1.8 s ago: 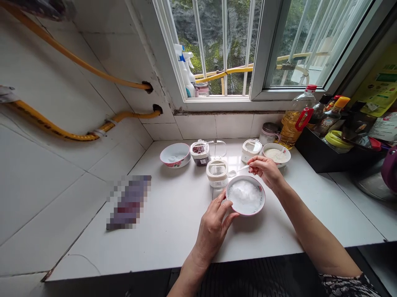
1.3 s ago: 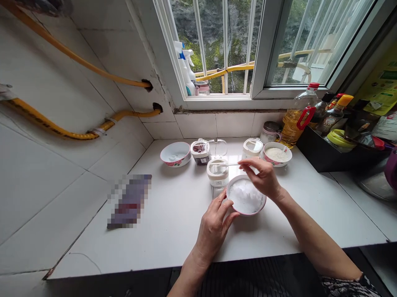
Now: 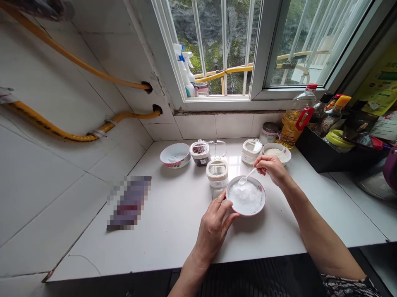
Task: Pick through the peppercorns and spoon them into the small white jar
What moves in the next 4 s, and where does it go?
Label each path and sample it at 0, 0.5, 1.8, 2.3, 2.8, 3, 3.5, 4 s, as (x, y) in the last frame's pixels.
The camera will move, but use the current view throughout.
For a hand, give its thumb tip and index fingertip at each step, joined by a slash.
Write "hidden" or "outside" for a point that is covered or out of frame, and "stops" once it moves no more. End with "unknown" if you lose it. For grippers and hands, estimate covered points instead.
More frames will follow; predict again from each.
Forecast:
small clear plastic spoon: (248, 176) (227, 167) (249, 176) (228, 167) (253, 175) (248, 177) (249, 175) (240, 167)
right hand: (257, 166)/(255, 168) (237, 166)/(234, 167) (258, 165)/(256, 167) (237, 168)/(233, 168) (262, 166)/(259, 170) (256, 170)/(253, 174) (257, 166)/(255, 168) (251, 162)/(250, 161)

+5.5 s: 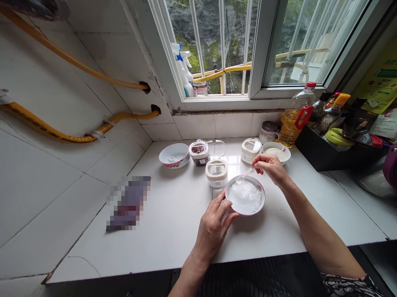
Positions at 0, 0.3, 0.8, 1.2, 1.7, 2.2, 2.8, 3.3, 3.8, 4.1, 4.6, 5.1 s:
small clear plastic spoon: (247, 174) (243, 171) (227, 167) (249, 174) (247, 175) (248, 176) (247, 176) (247, 175) (228, 164) (232, 165) (252, 177) (252, 175)
right hand: (255, 166)/(253, 167) (253, 164)/(251, 165) (240, 168)/(233, 170) (258, 167)/(256, 171) (255, 167)/(252, 170) (256, 167)/(253, 171) (255, 168)/(252, 171) (257, 166)/(254, 168) (238, 163)/(235, 164) (246, 164)/(241, 164) (258, 169)/(257, 173) (260, 166)/(257, 169)

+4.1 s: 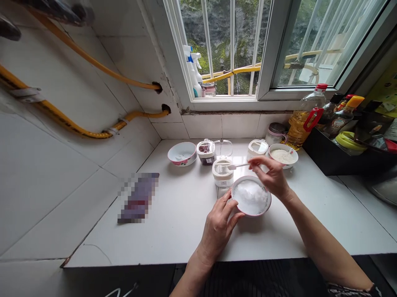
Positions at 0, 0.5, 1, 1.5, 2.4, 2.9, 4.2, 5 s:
small clear plastic spoon: (239, 166) (259, 178) (258, 176) (257, 177) (239, 163) (254, 173) (238, 163) (252, 178)
right hand: (253, 165)/(248, 165) (265, 170)/(263, 174) (267, 167)/(264, 171) (263, 168)/(261, 171) (251, 162)/(249, 161) (264, 165)/(261, 168) (249, 162)/(247, 161) (259, 173)/(255, 176)

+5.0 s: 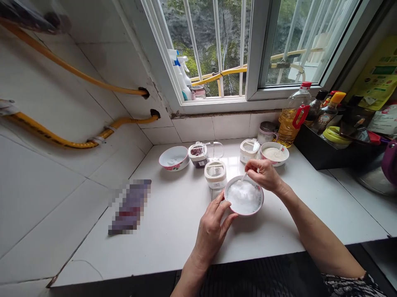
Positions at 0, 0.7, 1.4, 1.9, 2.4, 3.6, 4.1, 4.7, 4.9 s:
small clear plastic spoon: (244, 177) (243, 176) (243, 177) (223, 167) (250, 178) (243, 175) (223, 171) (254, 181) (251, 184)
right hand: (250, 172)/(247, 175) (251, 169)/(247, 172) (253, 166)/(251, 168) (235, 169)/(230, 169) (258, 166)/(255, 171) (252, 165)/(250, 166) (236, 171)/(228, 174) (261, 170)/(258, 174) (257, 174)/(254, 177)

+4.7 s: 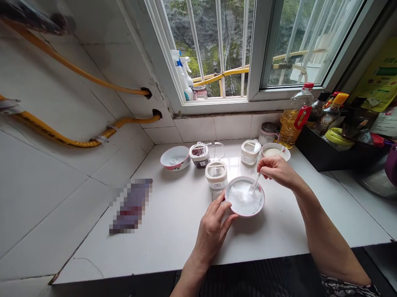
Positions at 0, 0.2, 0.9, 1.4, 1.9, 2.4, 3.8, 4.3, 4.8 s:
small clear plastic spoon: (256, 182) (252, 185) (253, 183) (251, 182) (230, 164) (252, 174) (229, 163) (250, 172) (249, 180)
right hand: (262, 171)/(259, 175) (258, 175)/(255, 178) (259, 172)/(256, 175) (259, 169)/(256, 172) (241, 162)/(239, 162) (261, 164)/(258, 168) (239, 162)/(235, 161) (257, 164)/(254, 169) (254, 172)/(251, 176)

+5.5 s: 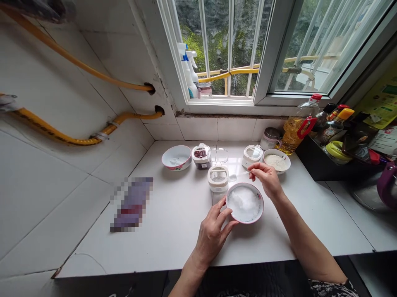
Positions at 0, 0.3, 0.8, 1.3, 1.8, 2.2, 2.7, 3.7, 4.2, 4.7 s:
small clear plastic spoon: (241, 174) (224, 177) (254, 184) (249, 186) (251, 185) (251, 185) (243, 177) (247, 185) stops
right hand: (251, 170)/(248, 171) (236, 179)/(227, 181) (261, 177)/(259, 182) (256, 178)/(252, 183) (258, 177)/(254, 181) (258, 176)/(255, 179) (253, 171)/(250, 171) (253, 180)/(250, 184) (258, 175)/(254, 177) (256, 177)/(252, 181)

